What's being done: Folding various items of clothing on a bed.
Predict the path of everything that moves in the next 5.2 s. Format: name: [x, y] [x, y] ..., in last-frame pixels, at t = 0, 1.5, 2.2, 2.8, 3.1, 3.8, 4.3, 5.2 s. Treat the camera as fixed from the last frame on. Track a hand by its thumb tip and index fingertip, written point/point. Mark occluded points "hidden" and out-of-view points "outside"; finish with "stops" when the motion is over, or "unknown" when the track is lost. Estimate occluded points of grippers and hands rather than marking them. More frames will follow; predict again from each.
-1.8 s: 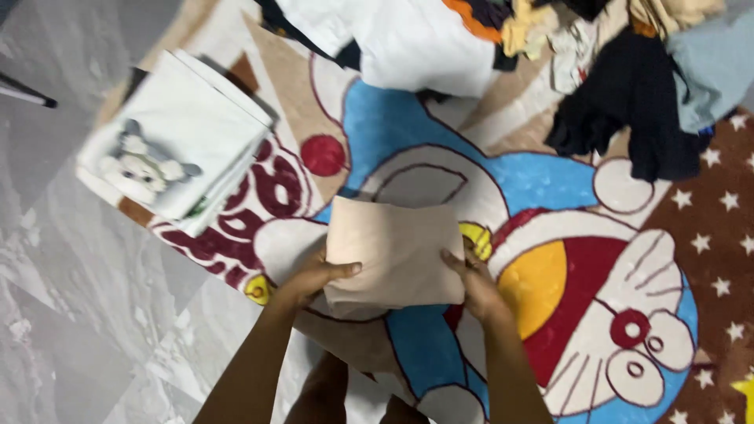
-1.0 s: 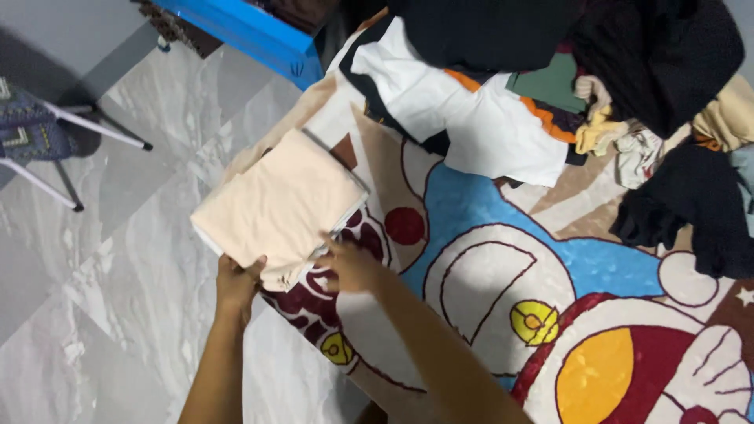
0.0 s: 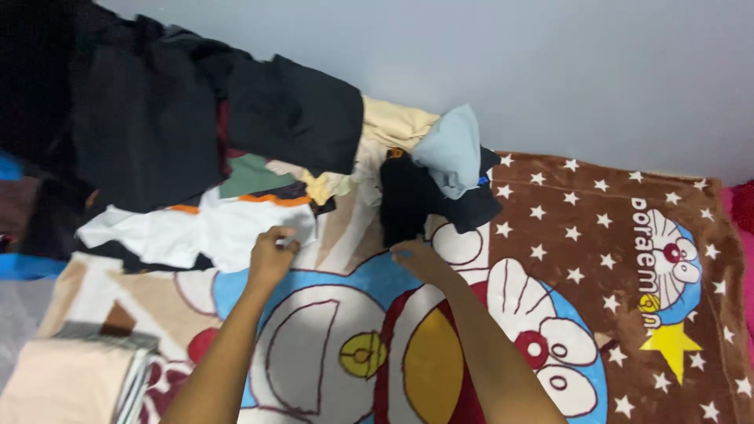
white strawberry-print T-shirt: [369, 167] [384, 153] [275, 212] outside outside outside outside outside
left hand: [296, 243]/[288, 232] [363, 136]/[364, 144] unknown
right hand: [392, 259]/[392, 254] [403, 212]/[424, 184] [298, 189]/[319, 98] unknown

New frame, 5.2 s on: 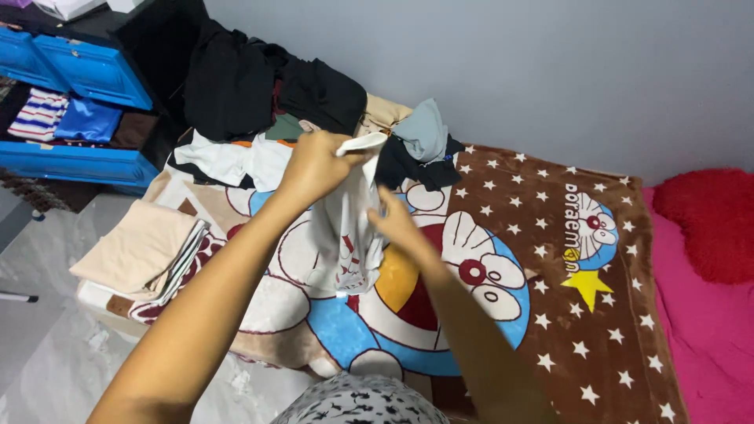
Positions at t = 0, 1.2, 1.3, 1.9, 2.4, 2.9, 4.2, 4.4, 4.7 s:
white strawberry-print T-shirt: [350, 224] [344, 270] [345, 258] [384, 145] [352, 269] [354, 299] [359, 290] [358, 298] [353, 291]
left hand: [367, 157]/[363, 151] [219, 207]/[208, 209] [222, 188]/[207, 196] [202, 147]/[211, 129] [224, 344]/[254, 326] [238, 383]/[243, 377] [235, 344]/[224, 354] [227, 368]/[219, 369] [300, 296]/[302, 294]
right hand: [366, 212]/[369, 193] [506, 224]/[503, 210] [505, 197]/[505, 186] [603, 143]/[597, 143] [492, 372]/[481, 353] [480, 399]/[473, 389] [483, 329]/[488, 337] [479, 344]/[485, 348] [451, 292]/[454, 293]

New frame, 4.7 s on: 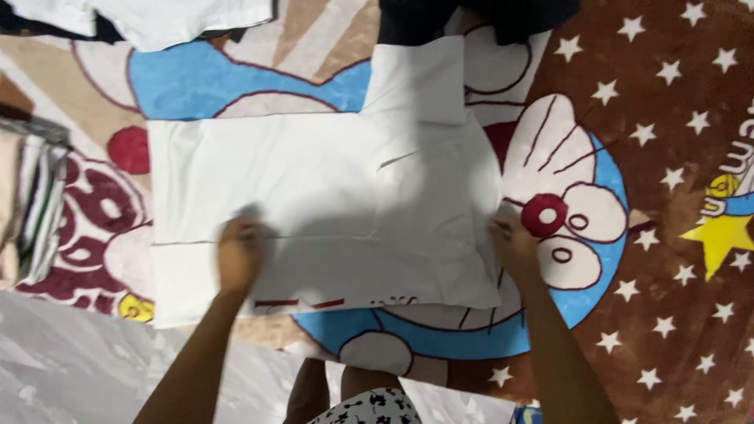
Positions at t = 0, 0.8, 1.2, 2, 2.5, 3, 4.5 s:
white strawberry-print T-shirt: [336, 212] [334, 215] [322, 214] [318, 233] [327, 249] [333, 249] [382, 238]
left hand: [249, 232]/[252, 226] [369, 277]/[385, 272] [195, 165]/[196, 137] [122, 216]/[120, 225] [142, 292]/[145, 287] [172, 271]/[147, 269] [262, 259]/[242, 250]
right hand: [492, 225]/[495, 220] [484, 283]/[463, 280] [459, 146]/[462, 137] [486, 188]/[506, 202] [477, 270]/[473, 269] [416, 257]/[401, 243] [326, 262]/[333, 255]

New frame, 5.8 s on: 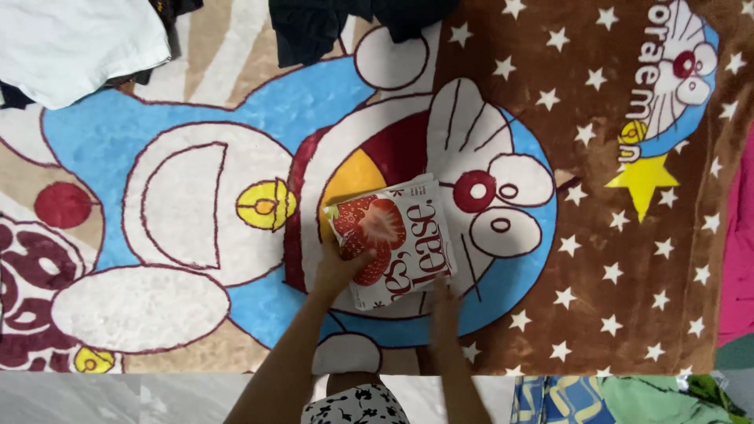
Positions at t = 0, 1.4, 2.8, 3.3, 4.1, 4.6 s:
white strawberry-print T-shirt: [391, 241] outside hidden hidden outside outside
black T-shirt with orange print: [309, 26] [309, 26] [309, 26] outside outside outside
left hand: [372, 253]/[335, 232] outside [211, 36]/[207, 25] [172, 33]/[179, 25] unknown
right hand: [440, 276]/[444, 283] outside [271, 27]/outside outside unknown

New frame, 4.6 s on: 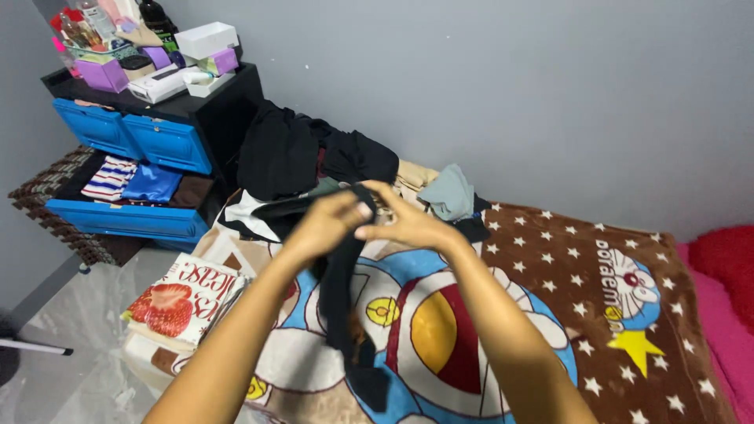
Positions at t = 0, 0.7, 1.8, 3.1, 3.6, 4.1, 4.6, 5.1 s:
black T-shirt with orange print: [339, 277] [389, 302] [488, 258] [440, 316] [478, 331] [437, 149] [409, 223] [404, 329]
left hand: [358, 202]/[357, 203] [396, 176]/[397, 188] [492, 207]/[470, 181] [253, 323]/[255, 316] [260, 304]/[257, 316] [221, 162]/[224, 173] [241, 320]/[248, 299] outside
right hand: [359, 233]/[357, 191] [443, 295]/[406, 260] [476, 185]/[475, 169] [607, 270]/[597, 255] [604, 251]/[588, 225] [590, 67]/[585, 52] [578, 236]/[554, 219] [565, 392]/[544, 377]

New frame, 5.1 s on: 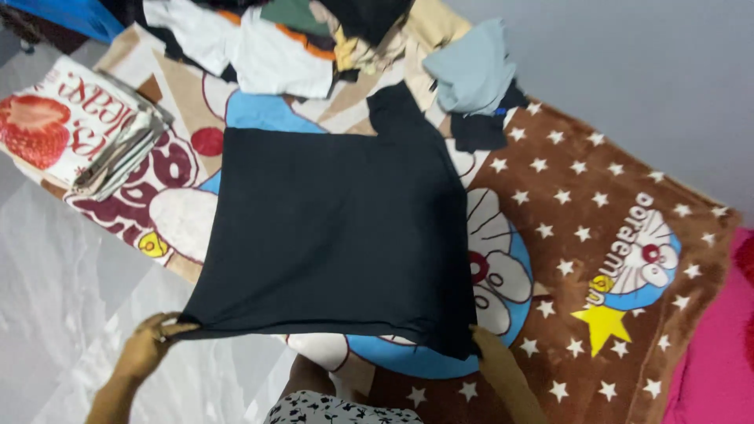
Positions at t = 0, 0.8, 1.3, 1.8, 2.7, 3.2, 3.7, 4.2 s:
black T-shirt with orange print: [342, 233] [342, 224] [342, 218] [345, 220] [336, 237] [331, 238] [335, 244] [340, 251]
left hand: [178, 336]/[193, 323] [217, 231]/[197, 230] [211, 268]/[203, 276] [186, 275]/[177, 284] [398, 213]/[386, 200] [368, 258]/[380, 256] [275, 207]/[277, 192] [256, 200]/[251, 181]
right hand: [485, 346]/[471, 325] [453, 217]/[467, 211] [435, 261]/[457, 261] [497, 277]/[496, 284] [427, 217]/[434, 218] [447, 268]/[440, 261] [435, 218]/[435, 214] [401, 207]/[408, 198]

